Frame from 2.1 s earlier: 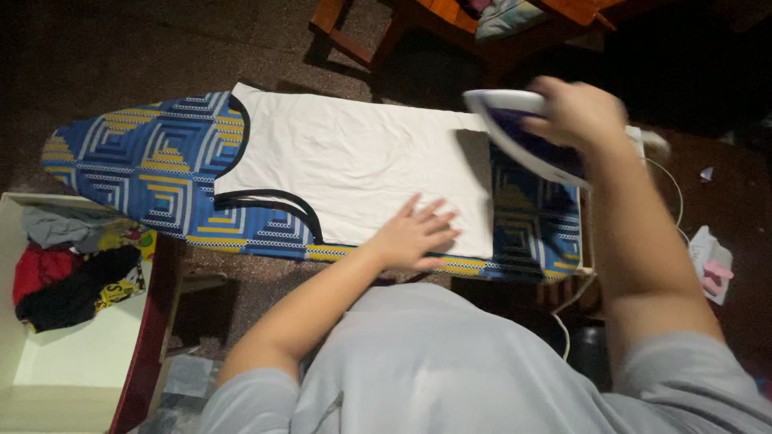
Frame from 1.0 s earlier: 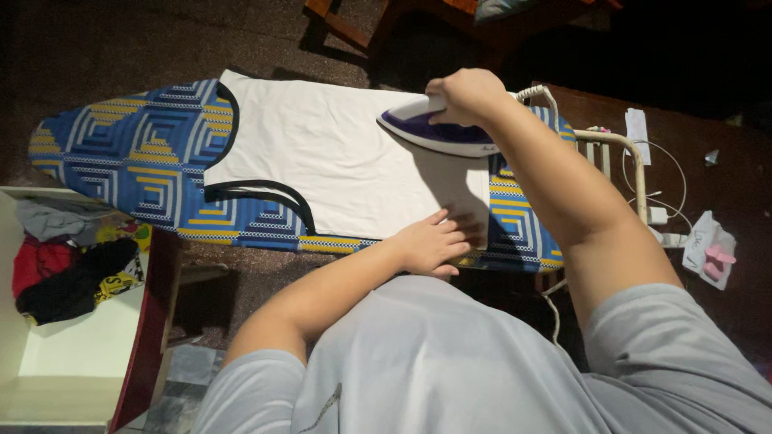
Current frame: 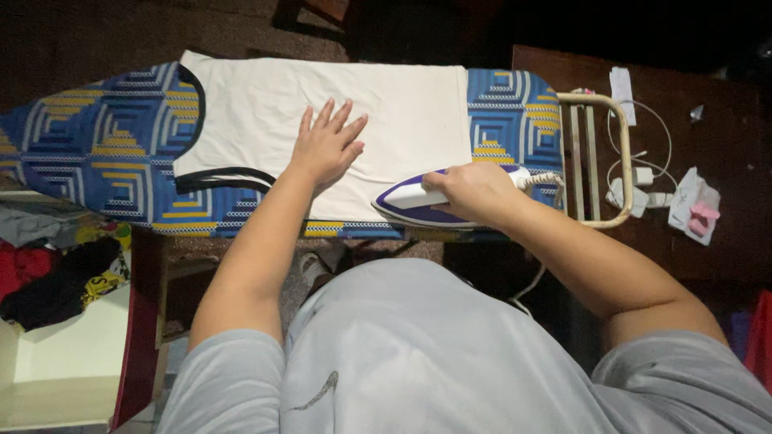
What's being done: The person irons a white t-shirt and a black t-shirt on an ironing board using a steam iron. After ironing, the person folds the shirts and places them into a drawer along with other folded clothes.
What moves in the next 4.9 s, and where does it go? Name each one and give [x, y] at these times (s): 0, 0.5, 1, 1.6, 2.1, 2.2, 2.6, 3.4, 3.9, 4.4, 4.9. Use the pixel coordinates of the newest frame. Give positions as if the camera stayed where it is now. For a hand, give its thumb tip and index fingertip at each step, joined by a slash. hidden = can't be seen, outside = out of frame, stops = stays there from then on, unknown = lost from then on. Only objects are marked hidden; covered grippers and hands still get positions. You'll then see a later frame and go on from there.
purple and white steam iron: [444, 199] [490, 198] [338, 82] [341, 116] [356, 181] [357, 191] [365, 219] [268, 119] [261, 120] [248, 119] [224, 132]
left hand: [363, 144]/[366, 116] [371, 210]/[377, 184] [353, 248]/[358, 213] [335, 245]/[337, 218] [332, 242]/[318, 217] [331, 241]/[306, 214] [283, 232]/[282, 212] [310, 219]/[297, 199] [285, 199]/[271, 187] [193, 141]/[180, 145] [184, 159]/[170, 146]
right hand: [441, 207]/[430, 187] [480, 198]/[475, 166] [326, 73]/[319, 40] [324, 107]/[325, 81] [341, 177]/[340, 151] [343, 187]/[342, 163] [353, 225]/[341, 204] [260, 105]/[240, 81] [253, 109]/[234, 86] [240, 109]/[218, 87] [219, 119]/[198, 104]

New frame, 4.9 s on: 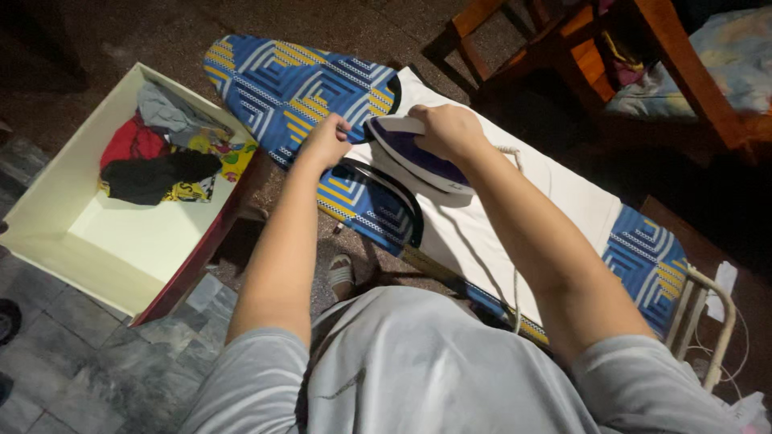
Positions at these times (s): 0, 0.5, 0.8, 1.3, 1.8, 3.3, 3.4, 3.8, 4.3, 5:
purple and white steam iron: [422, 154] [412, 164] [403, 166] [450, 211] [677, 332] [698, 354] stops
white tank top with black trim and cartoon print: [476, 211] [476, 211] [476, 211] [476, 211] [476, 211] [494, 211] [489, 217] [486, 217] [484, 214] [476, 206]
left hand: [349, 146]/[345, 130] [348, 159]/[334, 143] [347, 164]/[334, 146] [342, 164]/[336, 146] [435, 230]/[443, 213] [405, 251]/[417, 242] [396, 265]/[409, 255] [425, 236]/[425, 226] [347, 173]/[334, 159] [383, 105]/[375, 93]
right hand: [424, 143]/[413, 122] [415, 159]/[399, 133] [411, 161]/[386, 135] [455, 205]/[442, 176] [691, 329]/[729, 314] [557, 343]/[553, 339] [556, 357]/[551, 351] [597, 318]/[593, 311] [574, 295]/[600, 276] [605, 207]/[624, 188]

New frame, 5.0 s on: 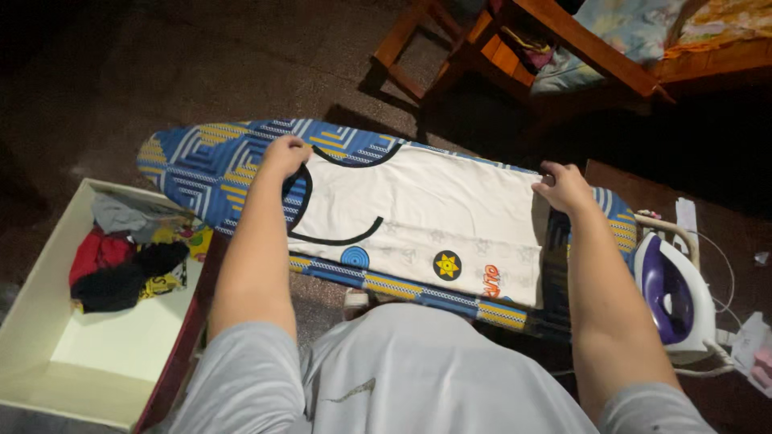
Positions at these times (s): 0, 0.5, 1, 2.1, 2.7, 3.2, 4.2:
white tank top with black trim and cartoon print: [422, 219] [419, 218] [406, 240] [410, 237] [355, 212] [337, 222] [438, 310]
left hand: [308, 154]/[299, 146] [313, 156]/[318, 147] [290, 193]/[297, 187] [454, 251]/[456, 216] [325, 182]/[369, 176] [292, 202]/[279, 176] [438, 299]/[467, 303]
right hand: [536, 186]/[548, 164] [545, 186]/[549, 179] [534, 283]/[533, 275] [529, 264]/[531, 251] [392, 210]/[404, 160] [350, 247]/[351, 208] [468, 337]/[476, 317]

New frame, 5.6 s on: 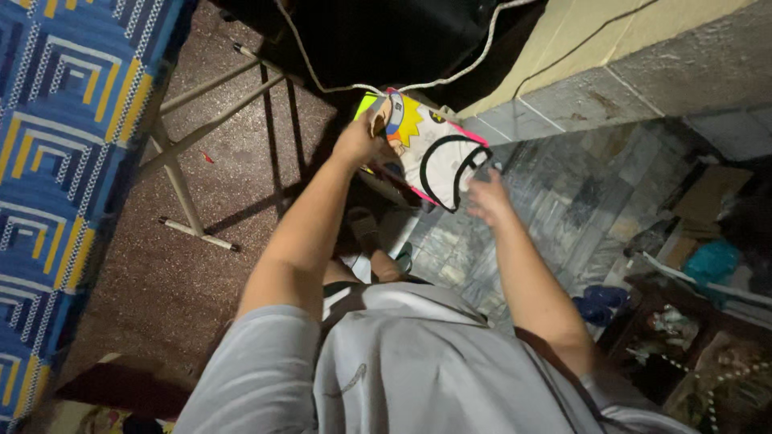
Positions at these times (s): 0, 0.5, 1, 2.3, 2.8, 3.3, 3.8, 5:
white tank top with black trim and cartoon print: [432, 147] [408, 150] hidden hidden hidden hidden hidden hidden
left hand: [386, 138]/[375, 110] [312, 193]/[278, 174] [168, 391]/[162, 405] outside outside outside outside unknown
right hand: [469, 182]/[488, 168] [413, 171]/[420, 136] [164, 358]/[125, 346] outside outside outside outside unknown

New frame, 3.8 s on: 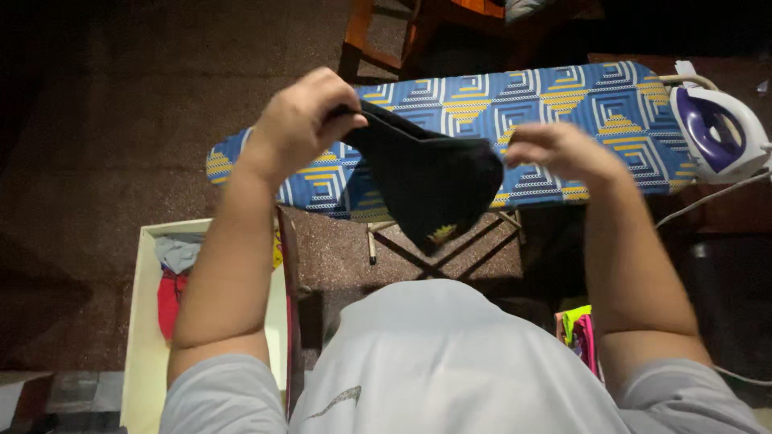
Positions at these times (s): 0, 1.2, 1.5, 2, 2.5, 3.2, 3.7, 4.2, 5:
black shorts with cartoon print: [428, 178] [481, 74] [598, 160] [516, 177] [484, 150] [476, 162] [496, 163] [490, 152] [490, 135]
left hand: [372, 122]/[359, 108] [381, 38]/outside [435, 143]/[459, 119] [461, 98]/[469, 77] [435, 108]/[409, 98] [453, 106]/[434, 93] [471, 77]/[454, 63] [449, 81]/[419, 65] [532, 169]/[538, 162]
right hand: [503, 159]/[499, 149] [622, 57]/[656, 21] [721, 174]/[759, 162] [597, 84]/[612, 75] [581, 144]/[602, 137] [574, 145]/[589, 142] [604, 133]/[615, 131] [586, 114]/[602, 101] [584, 164]/[581, 159]

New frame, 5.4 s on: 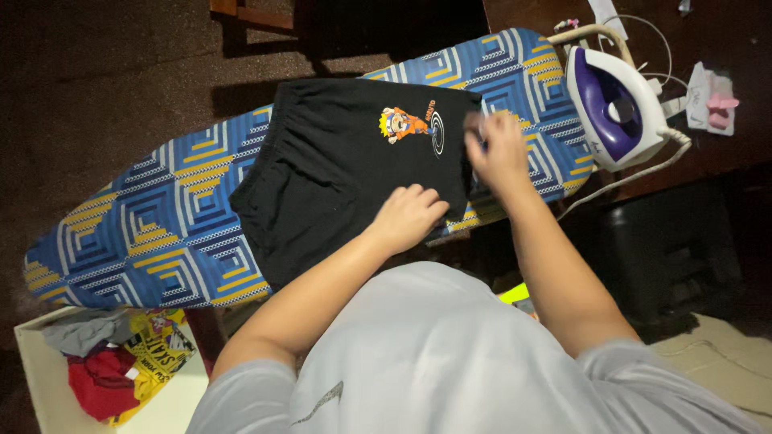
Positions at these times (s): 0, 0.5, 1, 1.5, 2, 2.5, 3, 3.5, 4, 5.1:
purple and white steam iron: [615, 106] [615, 106] [615, 106] [615, 106] [559, 125] [495, 146] [423, 171] [359, 166] [349, 165] [529, 224]
left hand: [434, 220]/[442, 210] [442, 222]/[454, 213] [431, 205]/[442, 188] [437, 238]/[449, 218] [448, 242]/[457, 223] [427, 235]/[437, 215] [262, 149]/[248, 146] [274, 132]/[269, 140] [274, 131]/[267, 141] [270, 131]/[260, 140]
right hand: [467, 140]/[475, 125] [466, 96]/[474, 82] [405, 152]/[407, 106] [555, 52]/[568, 32] unknown

